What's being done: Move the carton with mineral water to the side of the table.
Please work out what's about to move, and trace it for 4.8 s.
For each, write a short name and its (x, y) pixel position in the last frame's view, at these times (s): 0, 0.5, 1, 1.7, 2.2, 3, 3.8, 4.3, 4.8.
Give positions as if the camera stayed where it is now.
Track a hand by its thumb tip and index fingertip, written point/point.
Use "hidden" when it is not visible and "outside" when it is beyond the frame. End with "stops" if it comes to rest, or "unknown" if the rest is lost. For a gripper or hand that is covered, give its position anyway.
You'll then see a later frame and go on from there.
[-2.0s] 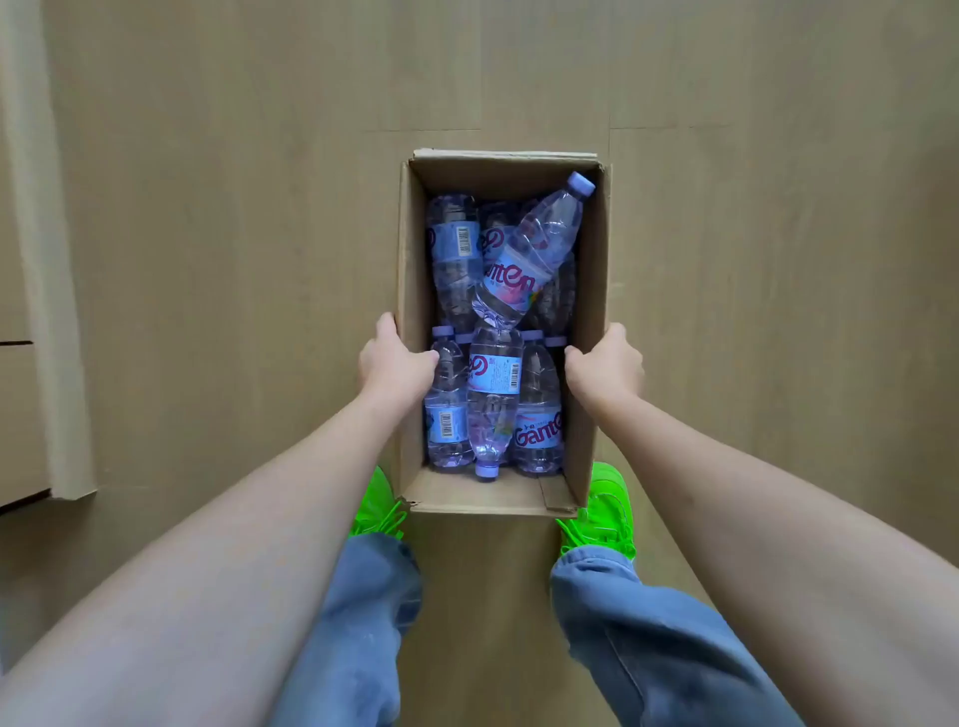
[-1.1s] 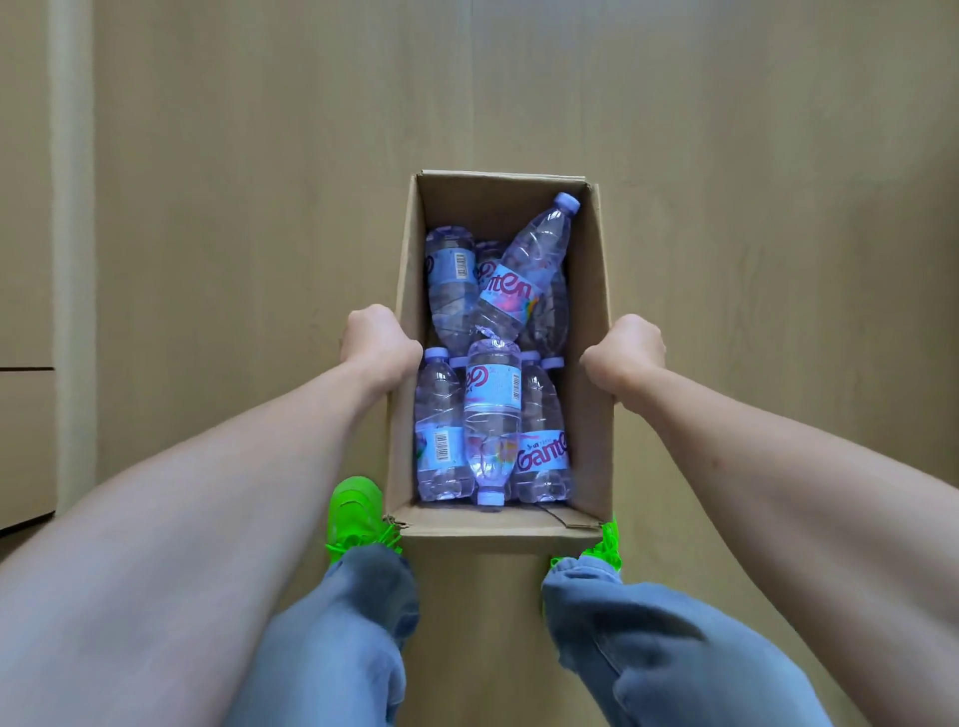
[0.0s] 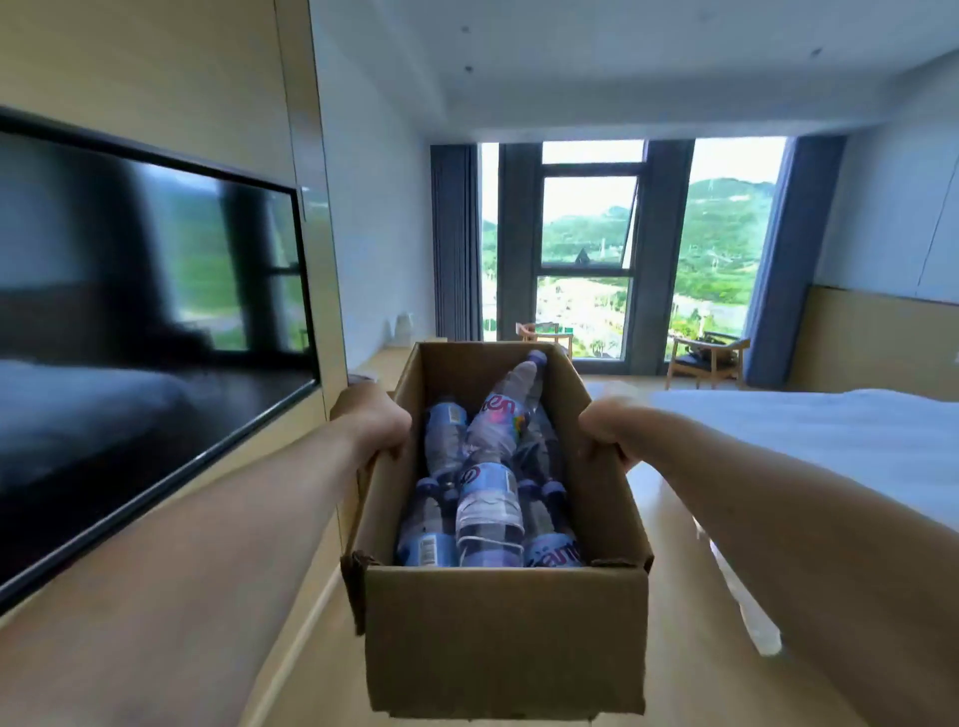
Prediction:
open cardboard carton: (502, 525) (524, 424) (517, 388) (523, 344) (524, 330) (524, 313) (500, 343) (493, 386) (481, 422)
left hand: (399, 451)/(393, 441) (454, 352)/(436, 324) (465, 339)/(455, 325) (491, 312)/(484, 305) (499, 302)/(496, 298) (505, 292)/(502, 290) (482, 323)/(481, 322) (474, 371)/(473, 370) (473, 411)/(472, 409)
right hand: (588, 450)/(587, 440) (606, 353)/(607, 343) (563, 347)/(567, 335) (551, 315)/(553, 310) (547, 306)/(549, 302) (542, 291)/(542, 289) (515, 324)/(515, 323) (500, 363)/(500, 362) (484, 399)/(484, 398)

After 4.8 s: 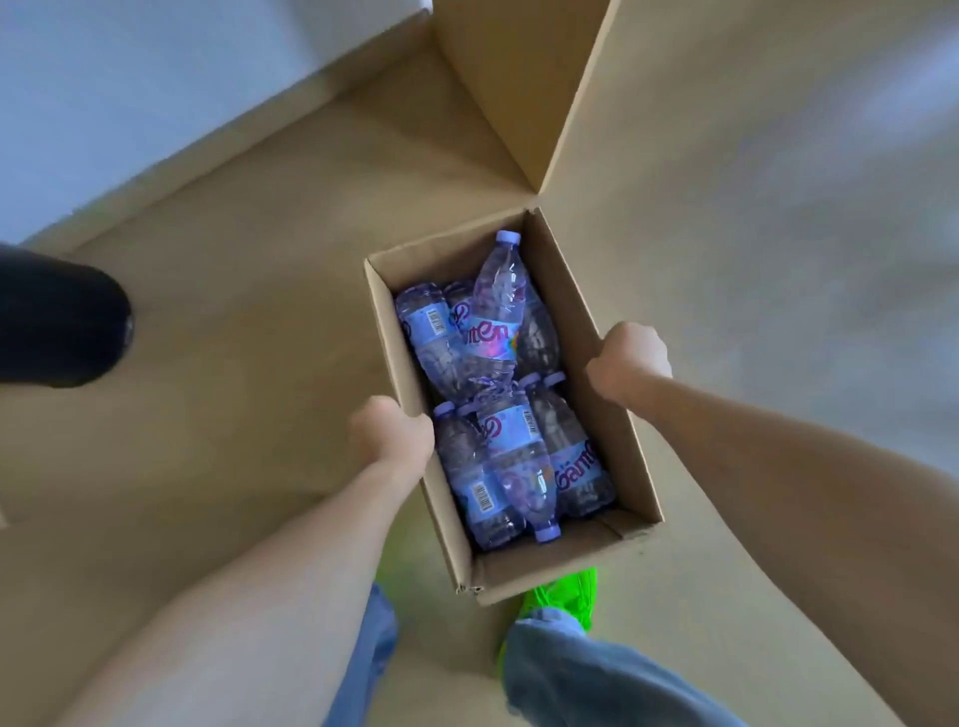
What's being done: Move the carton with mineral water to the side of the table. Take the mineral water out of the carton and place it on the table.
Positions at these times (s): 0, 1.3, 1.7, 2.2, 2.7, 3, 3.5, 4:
open cardboard carton: (509, 405) (499, 388) stops
water bottle with purple cap: (494, 307) (494, 307) (494, 307) (480, 325) (481, 327) (506, 318) hidden hidden
water bottle with purple cap: (518, 454) (518, 454) (518, 454) (514, 442) (517, 452) (561, 437) hidden hidden
left hand: (414, 428)/(406, 432) (531, 364)/(498, 317) (512, 335)/(479, 295) (498, 352)/(460, 328) (506, 357)/(472, 322) (521, 363)/(494, 304) unknown
right hand: (602, 367)/(606, 362) (573, 424)/(596, 431) (539, 399)/(530, 444) (540, 404)/(510, 426) (518, 408)/(508, 443) (537, 404)/(563, 456) unknown

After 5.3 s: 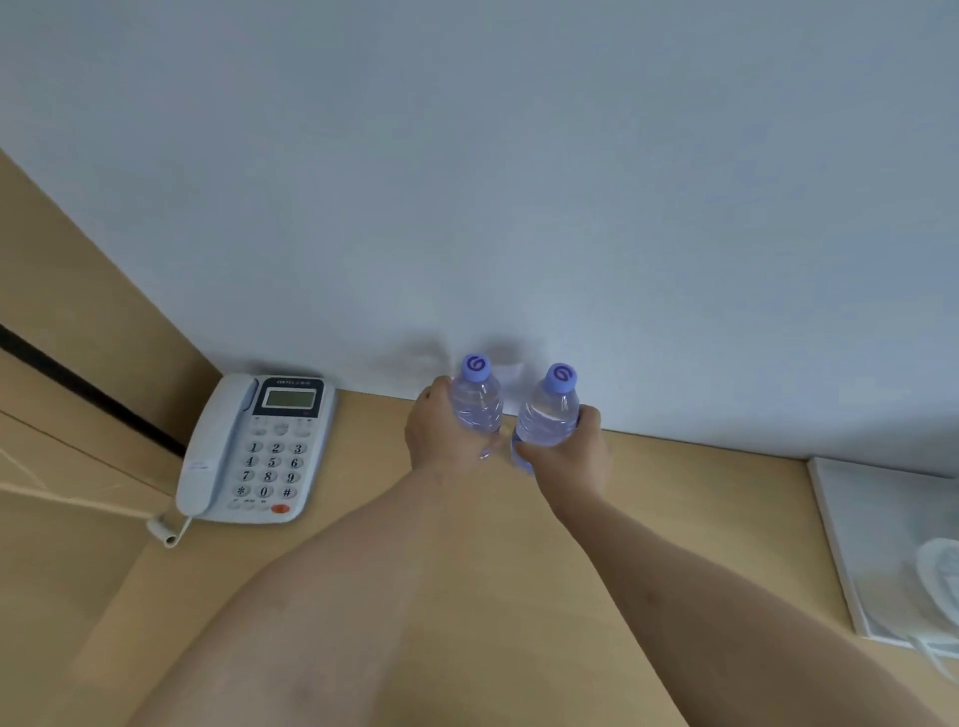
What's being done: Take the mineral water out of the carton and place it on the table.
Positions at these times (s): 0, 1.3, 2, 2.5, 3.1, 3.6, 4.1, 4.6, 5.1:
left hand: (498, 437)/(465, 399) (604, 477)/(576, 419) outside outside outside outside outside outside outside
right hand: (522, 442)/(557, 426) (656, 549)/(747, 513) outside outside outside outside outside outside outside

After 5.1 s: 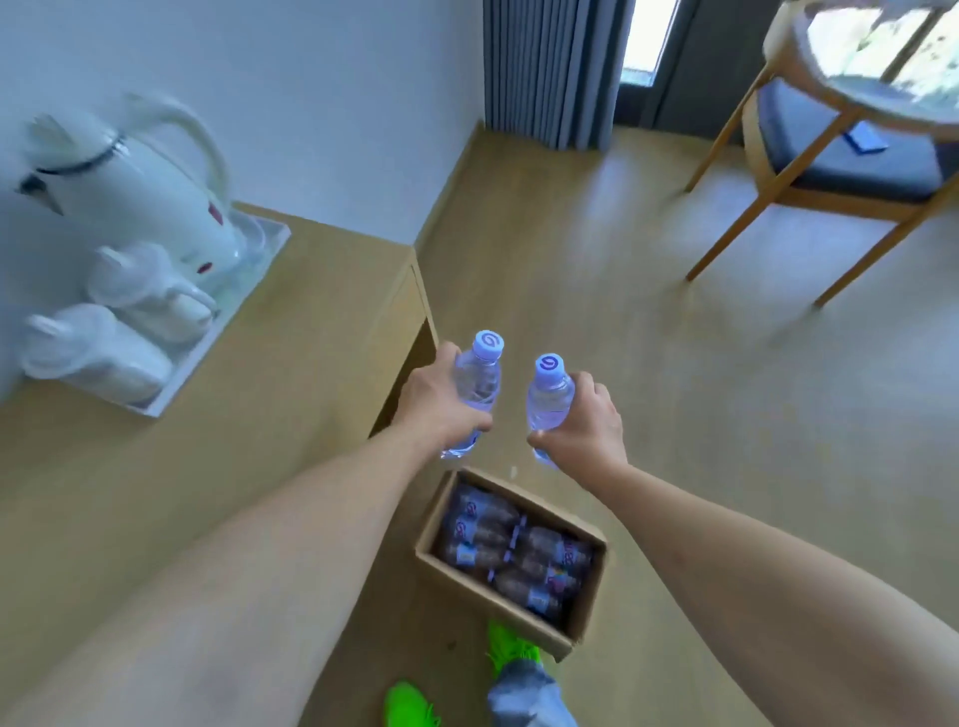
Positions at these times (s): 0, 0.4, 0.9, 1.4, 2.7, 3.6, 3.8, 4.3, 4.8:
water bottle with purple cap: (472, 393) (211, 299) outside outside outside outside stops
water bottle with purple cap: (550, 409) (403, 306) outside outside outside stops
left hand: (489, 421)/(460, 377) (262, 340)/(179, 257) outside outside outside outside outside (483, 445)/(457, 395) (517, 499)/(500, 467)
right hand: (533, 435)/(560, 394) (384, 354)/(418, 272) outside outside outside outside (62, 549)/(98, 363) (503, 492)/(558, 415) (532, 558)/(572, 515)

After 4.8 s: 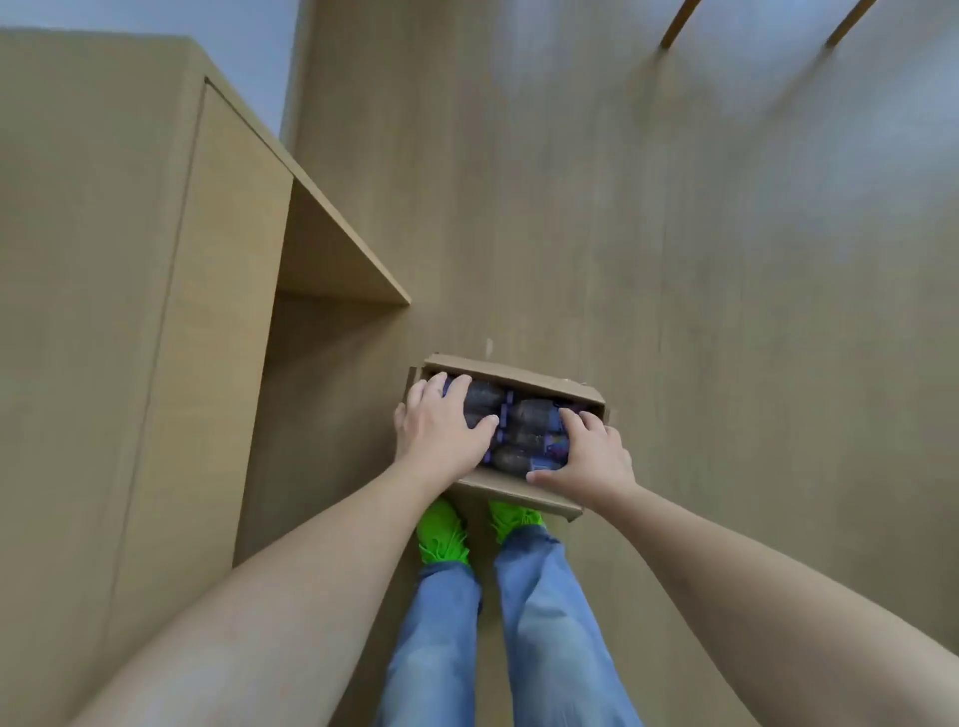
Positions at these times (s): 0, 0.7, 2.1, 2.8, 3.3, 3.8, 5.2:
water bottle with purple cap: (472, 397) (467, 393) (478, 393) (179, 105) hidden hidden outside
water bottle with purple cap: (542, 415) (548, 416) (522, 414) (386, 140) hidden hidden outside
left hand: (492, 410)/(463, 371) (475, 418)/(481, 380) (478, 421)/(464, 391) (300, 168)/(184, 81) unknown
right hand: (524, 471)/(563, 406) (509, 433)/(517, 395) (507, 411)/(512, 399) (286, 129)/(338, 71) unknown

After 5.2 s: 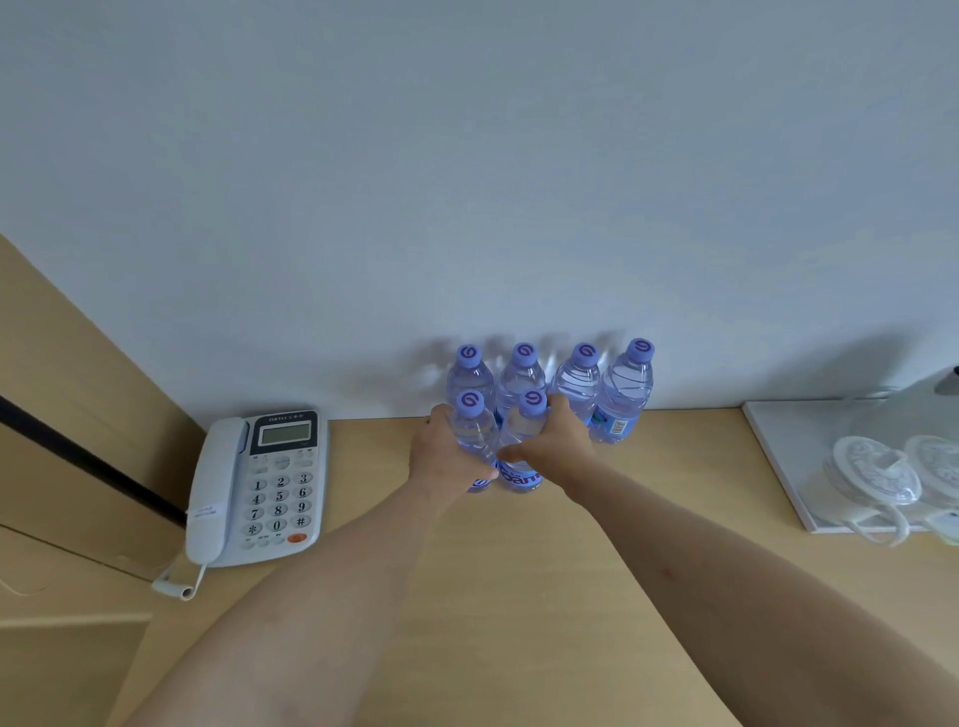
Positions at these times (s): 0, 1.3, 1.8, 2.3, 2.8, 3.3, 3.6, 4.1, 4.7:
water bottle with purple cap: (474, 438) (505, 509) hidden hidden hidden hidden hidden hidden hidden
water bottle with purple cap: (523, 441) (566, 503) hidden hidden hidden hidden hidden hidden hidden
left hand: (498, 472)/(460, 422) outside outside outside outside outside outside outside outside
right hand: (499, 453)/(536, 410) outside outside outside outside outside outside outside outside

